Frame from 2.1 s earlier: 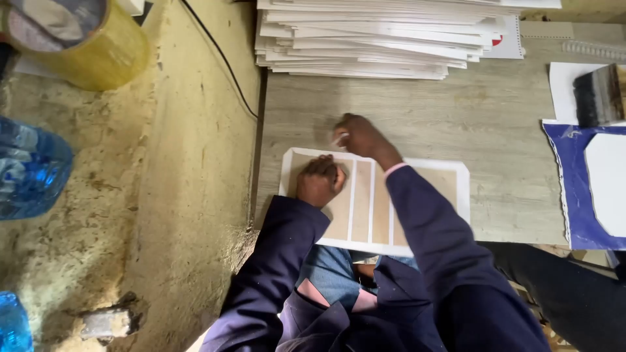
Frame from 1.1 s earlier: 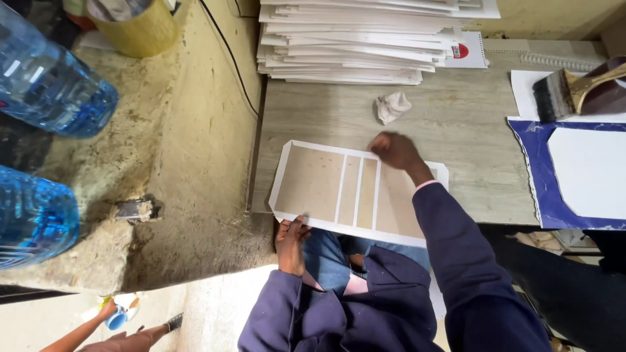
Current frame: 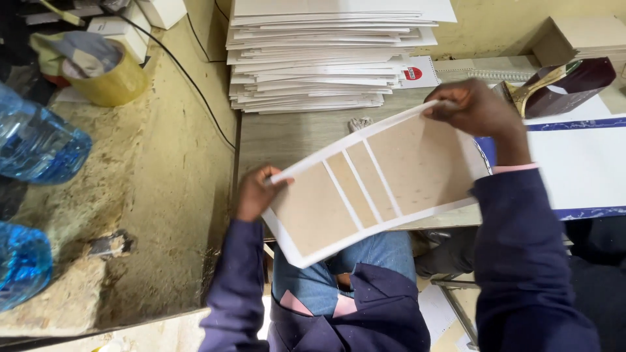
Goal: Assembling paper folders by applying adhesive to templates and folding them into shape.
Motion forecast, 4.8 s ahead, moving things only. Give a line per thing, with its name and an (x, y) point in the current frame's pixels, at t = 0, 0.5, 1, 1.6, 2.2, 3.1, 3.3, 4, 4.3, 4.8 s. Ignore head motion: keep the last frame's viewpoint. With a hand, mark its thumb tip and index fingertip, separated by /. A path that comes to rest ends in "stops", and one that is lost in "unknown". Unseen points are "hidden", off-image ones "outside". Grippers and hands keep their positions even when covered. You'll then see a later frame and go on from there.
white paper-covered cardboard folder: (370, 184) (328, 191) (326, 197) (325, 194) (324, 193) (324, 193) (324, 193) (324, 193) (325, 239) (331, 224)
crumpled white cloth: (360, 124) (360, 124) (360, 124) (360, 124) (339, 103) (328, 151) (307, 147) (325, 122) stops
left hand: (290, 180)/(283, 181) (283, 161)/(283, 159) (320, 175)/(320, 160) (313, 176)/(319, 169) (297, 171)/(296, 164) (288, 173)/(280, 160) (287, 175)/(283, 167) (318, 247)/(318, 265) (271, 237)/(255, 232) (274, 170)/(279, 167)
right hand: (425, 113)/(428, 113) (333, 168)/(342, 152) (326, 179)/(328, 171) (334, 178)/(364, 155) (352, 133)/(355, 118) (336, 165)/(336, 161) (316, 158)/(316, 153) (316, 141)/(323, 133) (341, 202)/(351, 207) (352, 148)/(347, 146)

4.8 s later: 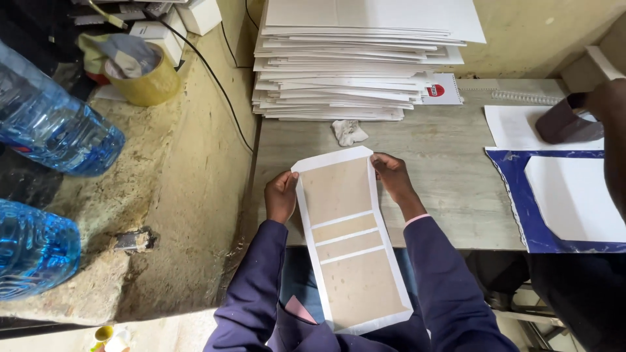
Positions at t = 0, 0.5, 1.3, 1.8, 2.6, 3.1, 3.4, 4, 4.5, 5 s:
white paper-covered cardboard folder: (346, 235) (353, 231) (362, 236) (361, 239) (348, 228) (353, 231) (352, 233) (354, 231) (354, 227) (352, 216)
crumpled white cloth: (348, 133) (348, 133) (348, 133) (348, 133) (348, 133) (348, 133) (348, 133) (332, 163) (416, 131) (416, 131)
left hand: (294, 176)/(299, 174) (308, 163)/(307, 160) (323, 167)/(327, 162) (324, 163)/(325, 160) (319, 173)/(321, 171) (325, 176)/(325, 167) (324, 177)/(322, 161) (319, 179)/(321, 174) (309, 173)/(314, 171) (307, 185)/(307, 183)
right hand: (373, 160)/(368, 158) (388, 157)/(388, 158) (409, 162)/(410, 167) (409, 163)/(406, 165) (327, 176)/(330, 154) (336, 180)/(350, 160) (345, 178)/(359, 171) (334, 175)/(338, 176) (314, 261)/(301, 267) (407, 186)/(398, 182)

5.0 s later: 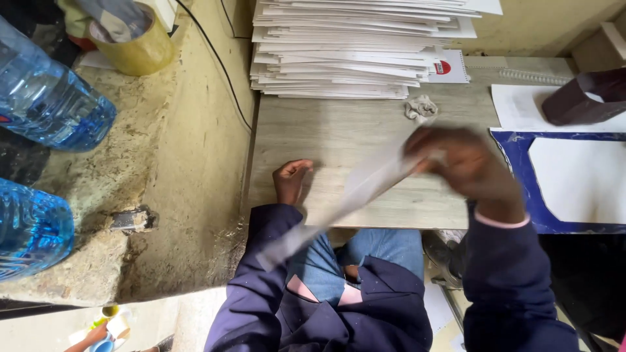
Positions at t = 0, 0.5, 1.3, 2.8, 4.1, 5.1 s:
white paper-covered cardboard folder: (357, 196) (371, 206) (372, 207) (374, 207) (359, 201) (355, 208)
left hand: (309, 164)/(309, 162) (293, 162)/(302, 159) (295, 155)/(307, 164) (286, 155)/(300, 178) (328, 127)/(327, 120) (316, 142)/(319, 143)
right hand: (418, 165)/(409, 160) (406, 164)/(405, 164) (411, 164)/(408, 164) (411, 165)/(410, 164) (407, 130)/(406, 129) (401, 138)/(397, 141)

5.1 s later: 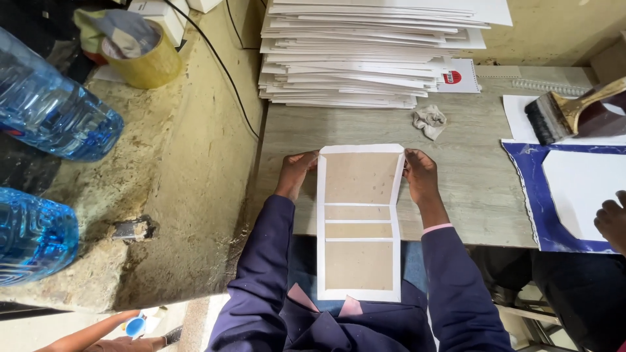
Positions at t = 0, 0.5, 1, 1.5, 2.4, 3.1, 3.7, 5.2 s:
white paper-covered cardboard folder: (358, 221) (360, 221) (359, 217) (360, 219) (359, 220) (359, 220) (358, 221) (349, 174)
crumpled white cloth: (429, 121) (429, 121) (429, 121) (429, 121) (429, 121) (346, 143) (414, 156) (404, 179)
left hand: (321, 154)/(324, 155) (318, 150)/(323, 147) (328, 157)/(330, 151) (337, 163)/(338, 152) (347, 162)/(345, 152) (347, 166)/(346, 165) (336, 202)/(329, 210) (346, 182)/(335, 160)
right hand: (407, 150)/(402, 154) (405, 148)/(397, 150) (333, 167)/(340, 151) (341, 167)/(342, 164) (411, 129)/(409, 117) (351, 154)/(350, 150) (413, 167)/(416, 167) (407, 189)/(405, 187)

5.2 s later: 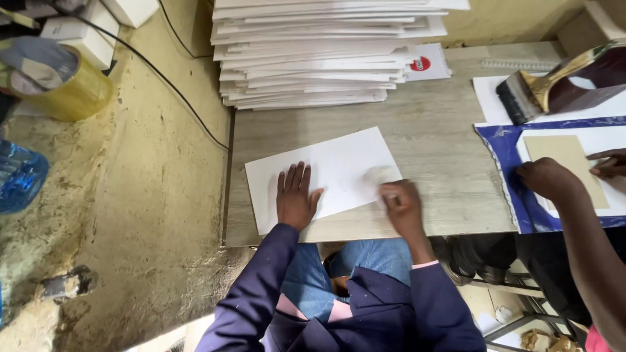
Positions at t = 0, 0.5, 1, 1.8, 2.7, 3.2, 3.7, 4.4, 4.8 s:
white paper-covered cardboard folder: (325, 180) (326, 179) (326, 179) (326, 179) (326, 179) (326, 179) (326, 179) (321, 182) (310, 187)
crumpled white cloth: (379, 180) (326, 136) (339, 199) (320, 202) (389, 135) (310, 169) (344, 138) (398, 185) (445, 178)
left hand: (322, 189)/(308, 167) (324, 187)/(311, 170) (316, 182)/(304, 166) (298, 180)/(288, 164) (291, 181)/(289, 165) (291, 180)/(288, 166) (290, 180)/(288, 166) (291, 178)/(290, 164) (306, 189)/(302, 168)
right hand: (384, 190)/(382, 188) (333, 144)/(332, 147) (347, 213)/(347, 215) (326, 217)/(328, 221) (390, 142)/(393, 143) (316, 180)/(316, 182) (348, 147)/(349, 148) (396, 199)/(399, 201) (442, 187)/(446, 187)

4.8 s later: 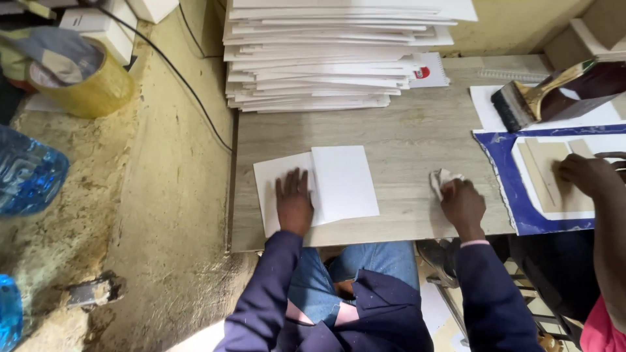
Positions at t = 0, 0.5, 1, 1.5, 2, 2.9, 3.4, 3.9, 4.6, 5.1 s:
white paper-covered cardboard folder: (315, 190) (333, 183) stops
crumpled white cloth: (444, 182) (422, 181) (262, 191) (364, 159) (311, 193) (413, 181) (398, 151) (306, 164) (342, 149) (340, 192)
left hand: (309, 191)/(306, 171) (353, 198)/(349, 181) (357, 203)/(355, 184) (313, 212)/(314, 193) (291, 207)/(284, 189) (337, 204)/(321, 184) (386, 202)/(377, 182) (374, 209)/(368, 187) (319, 195)/(313, 177) (319, 194)/(313, 177)
right hand: (441, 190)/(444, 190) (424, 183)/(426, 184) (264, 202)/(266, 200) (368, 168)/(371, 163) (310, 205)/(315, 202) (413, 191)/(415, 190) (400, 156)/(401, 157) (311, 175)/(309, 166) (346, 154)/(343, 156) (346, 203)/(343, 205)

